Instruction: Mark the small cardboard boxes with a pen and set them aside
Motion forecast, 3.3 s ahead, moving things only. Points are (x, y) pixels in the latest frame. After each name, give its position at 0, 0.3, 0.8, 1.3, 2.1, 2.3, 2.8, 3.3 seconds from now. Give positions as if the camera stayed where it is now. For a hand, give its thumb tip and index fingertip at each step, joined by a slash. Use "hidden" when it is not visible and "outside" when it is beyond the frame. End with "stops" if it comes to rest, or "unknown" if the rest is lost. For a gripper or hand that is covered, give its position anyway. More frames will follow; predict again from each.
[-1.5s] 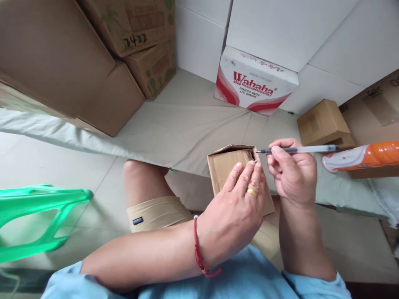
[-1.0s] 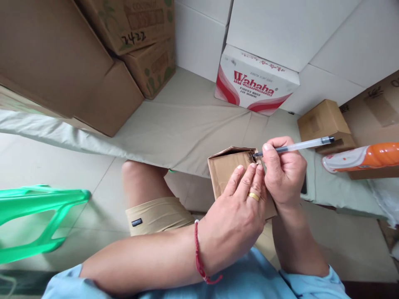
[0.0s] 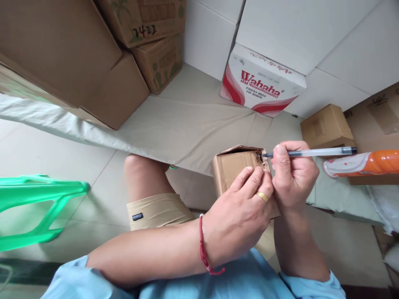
small brown cardboard box: (243, 177) (242, 177) (241, 177) (241, 177) (241, 178) (241, 177) (191, 162) (187, 164)
black and clear pen: (309, 153) (307, 154) (308, 158) (307, 157) (312, 165) (327, 173) (270, 164) (260, 159)
left hand: (269, 210)/(272, 187) (269, 210)/(270, 186) (269, 209)/(269, 187) (270, 209)/(269, 187) (270, 208)/(271, 188) (271, 210)/(270, 185) (165, 187)/(174, 152) (156, 156)/(161, 161)
right hand: (278, 146)/(273, 155) (278, 146)/(274, 158) (280, 147)/(273, 159) (278, 148)/(273, 161) (279, 154)/(276, 163) (305, 155)/(296, 161) (269, 163)/(265, 158) (228, 164)/(223, 155)

